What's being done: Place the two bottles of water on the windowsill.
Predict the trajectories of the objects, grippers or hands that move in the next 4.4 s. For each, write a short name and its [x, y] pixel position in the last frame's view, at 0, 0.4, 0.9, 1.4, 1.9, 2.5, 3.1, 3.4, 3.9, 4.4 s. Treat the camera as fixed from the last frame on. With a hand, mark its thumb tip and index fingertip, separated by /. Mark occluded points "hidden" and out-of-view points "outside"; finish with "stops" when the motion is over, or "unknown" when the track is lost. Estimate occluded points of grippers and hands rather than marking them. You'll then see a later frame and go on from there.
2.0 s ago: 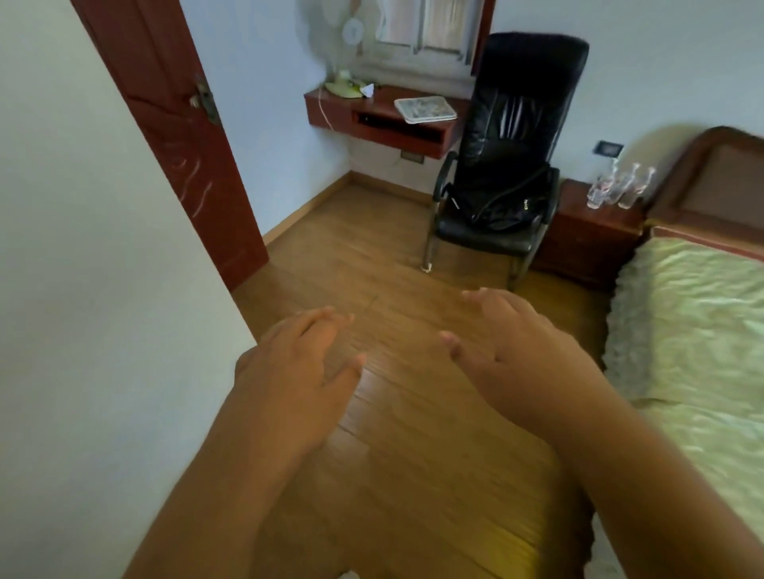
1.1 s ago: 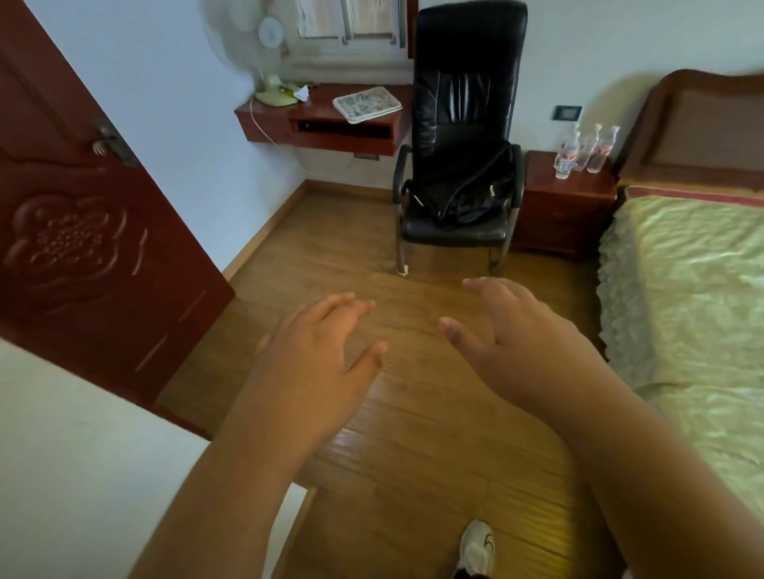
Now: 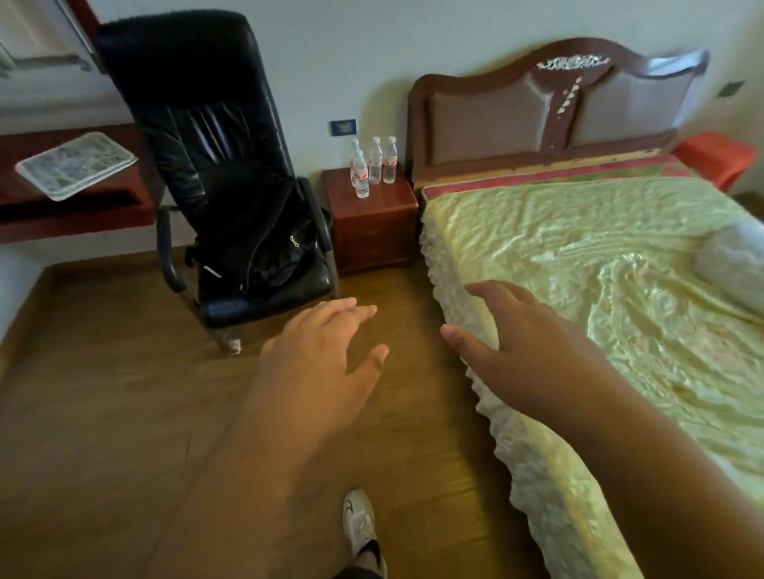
left hand: [388, 339]/[377, 291] [361, 215]/[359, 188] [389, 149]/[381, 129] [422, 124]/[409, 110] [400, 93]/[392, 81] [362, 60]/[357, 50] [389, 29]/[382, 21] [391, 35]/[383, 28] [372, 31]/[367, 26] [356, 43]/[354, 39]
right hand: [442, 321]/[465, 276] [399, 209]/[426, 186] [431, 136]/[446, 120] [453, 109]/[460, 98] [427, 84]/[439, 78] [385, 50]/[399, 47] [410, 23]/[416, 22] [410, 26]/[414, 27] [395, 20]/[402, 26] [376, 44]/[384, 45]

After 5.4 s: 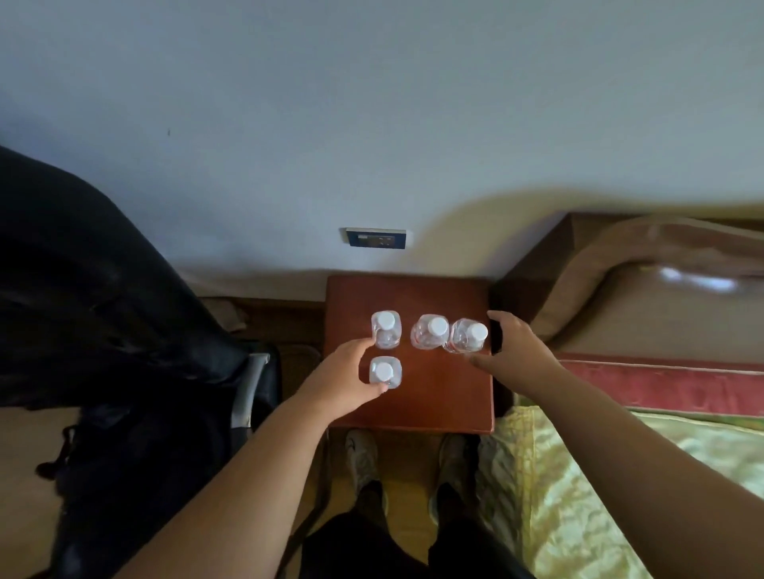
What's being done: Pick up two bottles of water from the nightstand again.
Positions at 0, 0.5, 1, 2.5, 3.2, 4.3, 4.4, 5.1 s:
clear water bottle with white cap: [386, 372] [386, 372] [386, 374] [504, 438] hidden [16, 474] outside outside
clear water bottle with white cap: [467, 337] [467, 337] [462, 343] outside hidden [391, 449] [366, 450] [190, 262]
left hand: [389, 384]/[373, 333] [391, 399]/[373, 346] [388, 391]/[383, 346] unknown
right hand: [463, 360]/[490, 313] [455, 364]/[472, 318] [455, 359]/[465, 325] unknown

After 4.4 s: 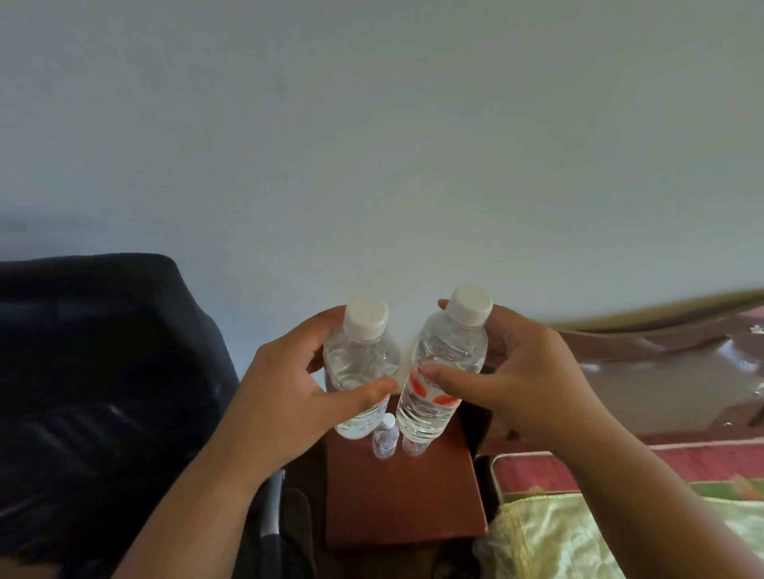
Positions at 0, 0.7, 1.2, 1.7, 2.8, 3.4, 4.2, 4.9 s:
clear water bottle with white cap: [361, 370] [313, 364] outside hidden hidden hidden hidden hidden
clear water bottle with white cap: [444, 364] [397, 321] [250, 522] hidden hidden hidden hidden hidden
left hand: [392, 391]/[372, 322] [351, 373]/[309, 322] outside unknown
right hand: [429, 378]/[439, 323] [386, 343]/[381, 298] [251, 577]/[186, 499] unknown

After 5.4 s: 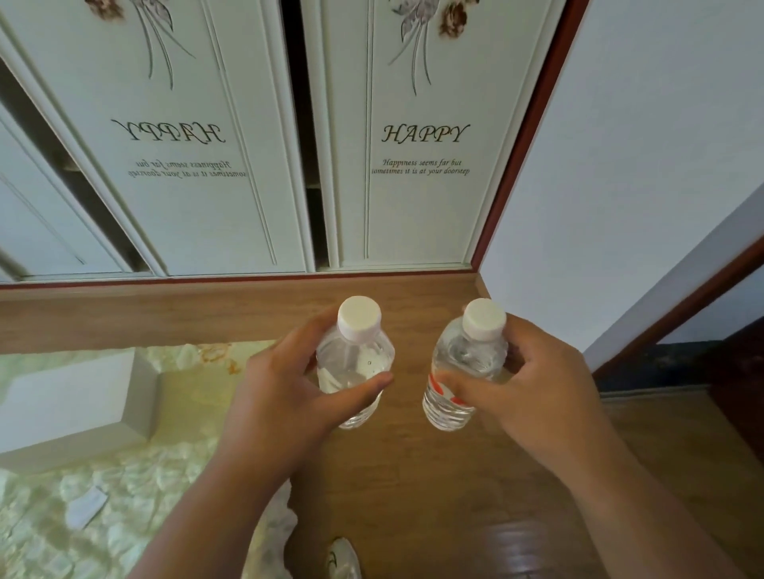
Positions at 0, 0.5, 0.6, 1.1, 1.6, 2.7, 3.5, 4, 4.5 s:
clear water bottle with white cap: [355, 363] [308, 283] [308, 270] [356, 174] [380, 149] [221, 95] [145, 69] [112, 68] outside
clear water bottle with white cap: [464, 364] [394, 281] [391, 268] [414, 176] [431, 143] [264, 88] [163, 62] [132, 62] [23, 59]
left hand: [391, 395]/[355, 312] [336, 301]/[310, 246] [337, 287]/[311, 237] [380, 187]/[353, 149] [401, 158]/[374, 131] [241, 97]/[214, 82] [166, 71]/[122, 57] [133, 73]/[90, 53] [16, 78]/outside
right hand: [439, 379]/[464, 323] [374, 291]/[399, 255] [373, 275]/[395, 245] [399, 182]/[413, 156] [419, 149]/[425, 125] [258, 95]/[257, 81] [163, 64]/[145, 58] [133, 61]/[113, 60] [23, 66]/[4, 52]

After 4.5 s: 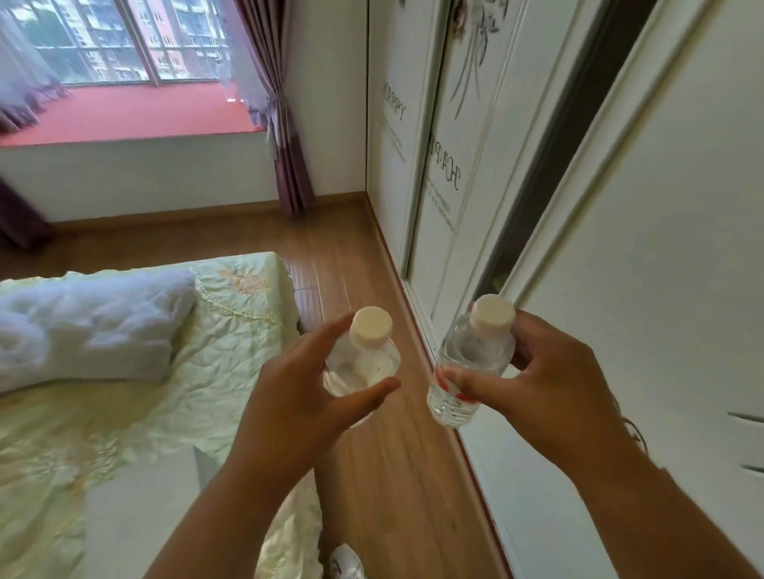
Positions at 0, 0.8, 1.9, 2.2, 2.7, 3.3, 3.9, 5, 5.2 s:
clear water bottle with white cap: [362, 362] [288, 193] [265, 68] [252, 66] [252, 39] [250, 36] [179, 16] [132, 11] [127, 11]
clear water bottle with white cap: [472, 361] [358, 185] [311, 73] [291, 64] [288, 39] [278, 41] [211, 16] [152, 3] [148, 6]
left hand: [402, 397]/[368, 315] [315, 205]/[287, 166] [281, 79]/[264, 53] [267, 75]/[252, 53] [267, 46]/[249, 27] [262, 38]/[246, 27] [191, 17]/[173, 6] [146, 14]/[126, 3] [140, 14]/[123, 5]
right hand: [446, 381]/[467, 318] [347, 187]/[354, 172] [300, 75]/[312, 68] [283, 61]/[293, 59] [279, 38]/[284, 32] [272, 43]/[273, 33] [209, 21]/[207, 11] [153, 10]/outside [148, 11]/[142, 1]

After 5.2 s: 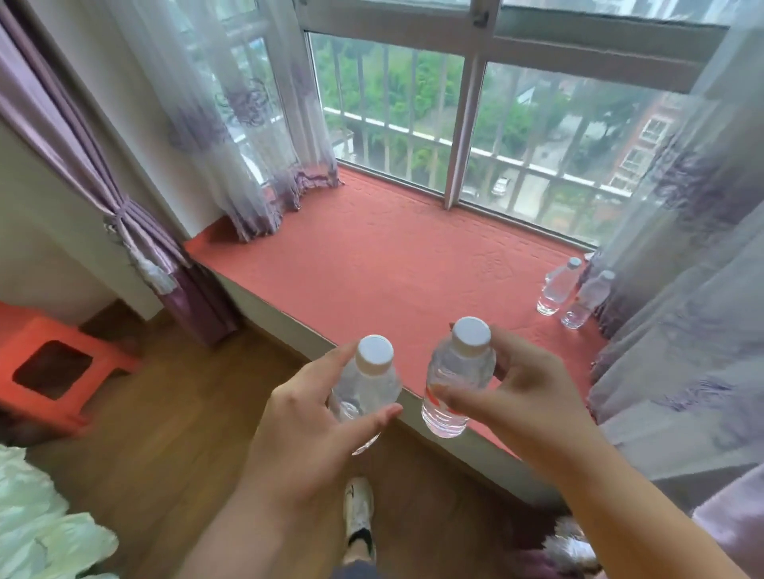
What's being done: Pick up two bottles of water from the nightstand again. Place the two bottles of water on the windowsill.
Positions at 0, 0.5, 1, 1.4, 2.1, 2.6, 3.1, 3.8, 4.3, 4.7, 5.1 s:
clear water bottle with white cap: [364, 392] [396, 250] [458, 217] [480, 208] [523, 216] [539, 228] [538, 252] [539, 269] [534, 272] [539, 270] [542, 269]
clear water bottle with white cap: [456, 377] [470, 261] [532, 239] [552, 218] [597, 234] [594, 254] [578, 296] [572, 317] [578, 316] [582, 313] [581, 311]
left hand: [401, 418]/[374, 346] [411, 277]/[413, 228] [470, 241]/[475, 204] [494, 232]/[495, 192] [529, 231]/[539, 202] [544, 237]/[551, 220] [542, 260]/[551, 245] [543, 274]/[545, 265] [539, 275]/[537, 268] [545, 273]/[544, 265] [548, 274]/[545, 265]
right hand: [443, 397]/[446, 349] [449, 269]/[473, 239] [511, 243]/[536, 218] [533, 225]/[552, 203] [578, 243]/[603, 212] [577, 253]/[601, 243] [565, 298]/[582, 285] [560, 316]/[598, 311] [567, 310]/[586, 321] [570, 307]/[588, 316] [568, 303]/[587, 315]

